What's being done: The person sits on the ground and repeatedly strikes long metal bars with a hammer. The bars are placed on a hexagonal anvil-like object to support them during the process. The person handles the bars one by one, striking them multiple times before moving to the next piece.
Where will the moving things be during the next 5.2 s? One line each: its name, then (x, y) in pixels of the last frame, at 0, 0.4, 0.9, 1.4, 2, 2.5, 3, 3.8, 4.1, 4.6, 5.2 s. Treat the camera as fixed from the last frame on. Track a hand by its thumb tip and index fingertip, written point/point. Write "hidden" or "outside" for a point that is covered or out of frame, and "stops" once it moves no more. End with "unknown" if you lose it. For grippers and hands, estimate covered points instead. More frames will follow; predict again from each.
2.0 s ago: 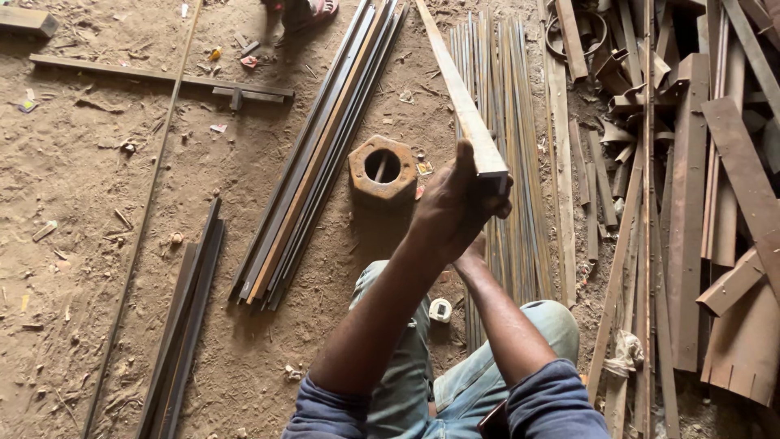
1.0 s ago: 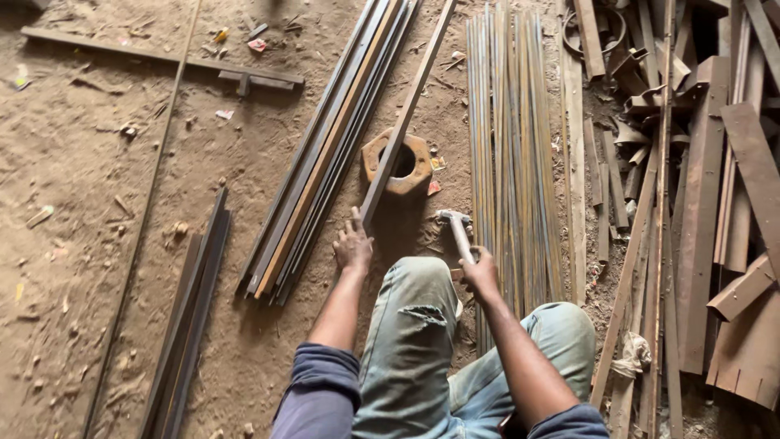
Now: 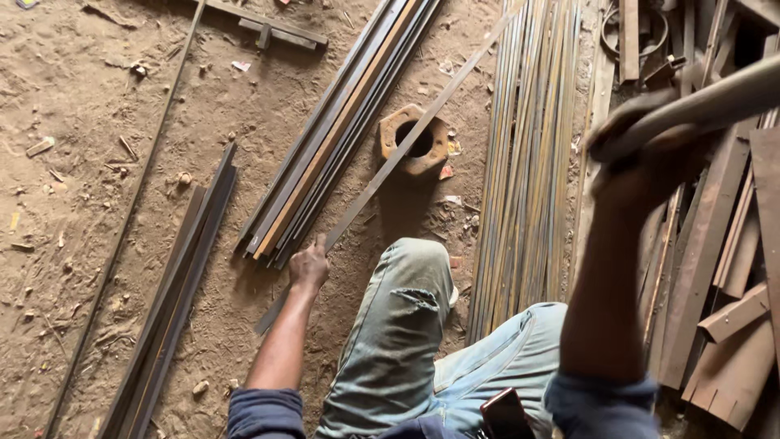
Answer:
long angle iron bar: (392, 163) (396, 163) (388, 171) (406, 145) (498, 166) (579, 147) (574, 147) (407, 141) (406, 150) (397, 142) (562, 123)
hammer: (707, 107) (445, 152) (715, 28) (469, 166) (456, 179) (449, 206) (449, 206) (752, 80) (531, 103) (455, 194) (475, 180)
left hand: (315, 251)/(320, 243) (317, 257)/(317, 245) (301, 274)/(303, 260) (321, 275)/(319, 266) (489, 235)/(503, 216) (574, 199)/(605, 178) (560, 183)/(576, 183) (336, 284)/(324, 262) (326, 298)/(319, 283) (364, 241)/(354, 245) (559, 201)/(598, 168)
right hand: (680, 133)/(673, 104) (459, 185)/(456, 183) (611, 78)/(608, 51) (469, 216)/(473, 220) (462, 230)/(463, 235) (463, 236)/(465, 240) (458, 238)/(462, 241) (640, 108)/(654, 102) (491, 155)/(501, 143) (465, 247)/(473, 235) (525, 193)/(547, 200)

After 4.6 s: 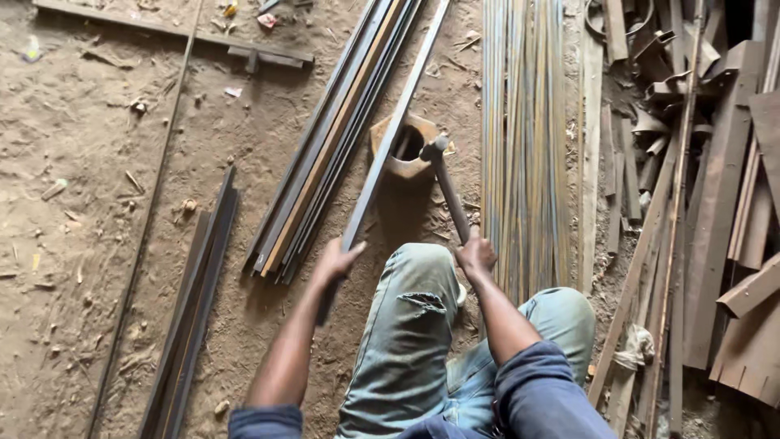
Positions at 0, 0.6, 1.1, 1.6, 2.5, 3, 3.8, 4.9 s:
long angle iron bar: (386, 146) (518, 111) (517, 100) (428, 140) (425, 122) (425, 115) (425, 115) (517, 86)
hammer: (450, 193) (451, 174) (450, 185) (451, 187) (645, 62) (515, 59) (454, 184) (429, 166)
left hand: (362, 245)/(353, 250) (520, 185)/(561, 151) (511, 167)/(587, 186) (395, 232)/(420, 251) (394, 198)/(388, 220) (388, 200)/(379, 219) (376, 221)/(364, 230) (520, 157)/(566, 113)
right hand: (464, 244)/(471, 232) (500, 183)/(521, 188) (519, 177)/(537, 178) (448, 232)/(453, 224) (590, 100)/(584, 109) (501, 111)/(486, 127) (456, 208)/(454, 225) (440, 211)/(442, 225)

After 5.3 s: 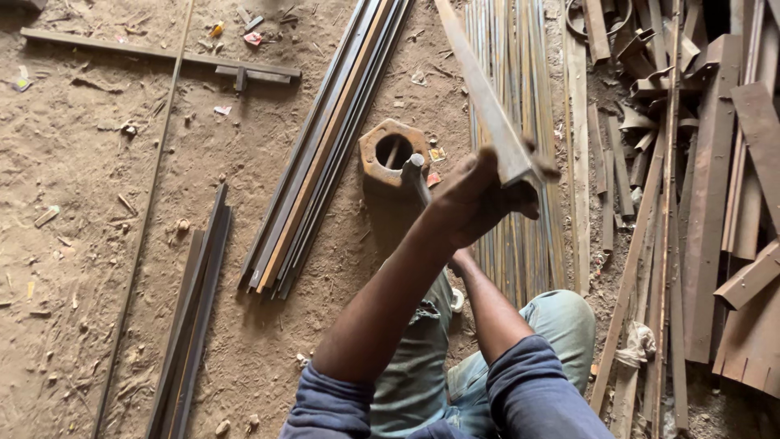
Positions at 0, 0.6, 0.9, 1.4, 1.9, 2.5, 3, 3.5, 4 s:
long angle iron bar: (480, 91) (431, 129) (391, 143) (416, 132) (410, 136) (476, 121) (476, 113) (384, 167) (390, 178)
hammer: (420, 183) (437, 179) (447, 176) (673, 70) (456, 171) (421, 179) (418, 181) (495, 128) (448, 137)
left hand: (485, 149)/(537, 144) (416, 176)/(449, 189) (375, 249)/(368, 254) (380, 236)/(375, 252) (383, 251)/(369, 252) (472, 168)/(505, 158) (455, 148)/(507, 137) (358, 286)/(351, 283) (339, 335)/(328, 324)
right hand: (436, 214)/(440, 230) (438, 214)/(441, 235) (458, 206)/(452, 229) (652, 99)/(651, 38) (459, 204)/(459, 218) (438, 224)/(449, 223) (438, 227)/(446, 234) (488, 180)/(480, 193) (446, 144)/(446, 146)

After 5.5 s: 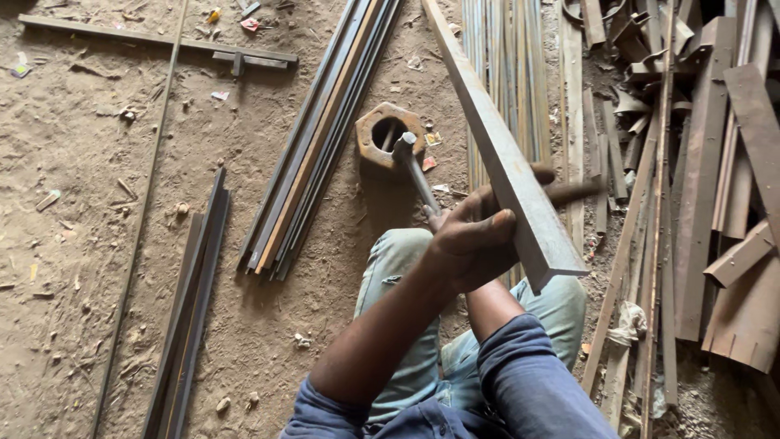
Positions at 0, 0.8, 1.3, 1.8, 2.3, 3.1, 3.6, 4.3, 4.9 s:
long angle iron bar: (490, 132) (395, 175) (387, 161) (387, 180) (395, 147) (487, 91) (486, 91) (402, 132) (417, 114)
hammer: (418, 178) (440, 182) (614, 35) (461, 154) (426, 187) (422, 180) (420, 186) (454, 153) (585, 123)
left hand: (498, 212)/(539, 181) (371, 257)/(390, 259) (346, 313)/(330, 296) (327, 333)/(321, 311) (378, 222)/(386, 235) (496, 159)/(548, 140) (483, 149)/(550, 177) (371, 253)/(362, 256) (388, 202)/(384, 225)
right hand: (442, 212)/(445, 227) (447, 204)/(446, 226) (567, 59)/(542, 66) (451, 184)/(449, 191) (432, 216)/(440, 225) (442, 209)/(443, 220) (441, 208)/(441, 222) (467, 194)/(456, 212) (476, 133)/(478, 134)

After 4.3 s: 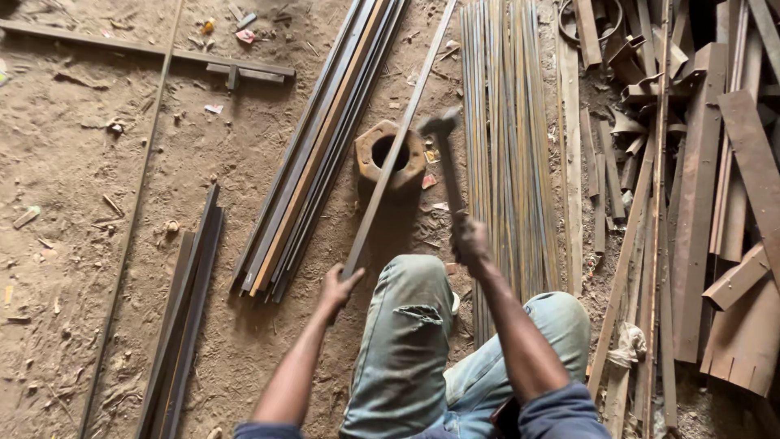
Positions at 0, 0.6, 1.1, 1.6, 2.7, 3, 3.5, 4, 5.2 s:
long angle iron bar: (395, 146) (410, 127) (399, 129) (417, 150) (501, 115) (493, 109) (413, 143) (396, 137) (395, 122)
hammer: (450, 171) (587, 148) (430, 192) (430, 199) (422, 189) (417, 189) (429, 195) (474, 168) (425, 194)
left hand: (363, 273)/(353, 274) (380, 217)/(375, 240) (377, 246)/(358, 243) (400, 244)/(421, 245) (505, 191)/(559, 174) (488, 177)/(553, 205) (383, 251)/(390, 260) (344, 272)/(338, 298) (357, 235)/(353, 261)
right hand: (463, 213)/(452, 232) (475, 152)/(476, 153) (437, 233)/(440, 235) (439, 214)/(430, 234) (444, 214)/(442, 232) (443, 215)/(441, 232) (440, 218)/(438, 238) (486, 215)/(468, 231) (430, 224)/(443, 223)

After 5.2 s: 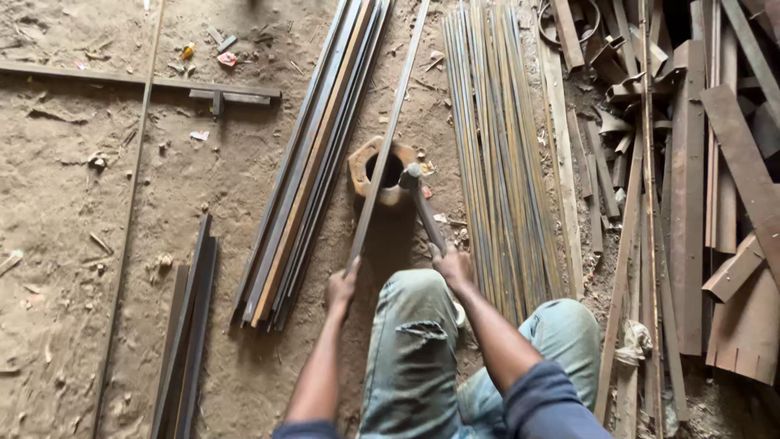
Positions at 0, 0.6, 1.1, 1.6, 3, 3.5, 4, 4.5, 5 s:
long angle iron bar: (389, 140) (353, 257) (353, 274) (293, 346) (268, 383) (270, 375) (275, 376) stops
hammer: (424, 211) (415, 205) (417, 208) (431, 174) (439, 148) (399, 194) (573, 126) (413, 156) (400, 187)
left hand: (358, 258)/(356, 283) (322, 384)/(306, 386) (357, 274)/(353, 296) (299, 333)/(296, 361) (282, 362)/(275, 394) (285, 365)/(277, 388) (287, 371)/(271, 377) stops
right hand: (432, 241)/(444, 239) (426, 239)/(437, 243) (428, 242)/(437, 248) (443, 216)/(436, 227) (443, 192)/(440, 209) (414, 224)/(415, 239) (487, 186)/(470, 190) (427, 204)/(415, 211) (407, 216)/(403, 232)

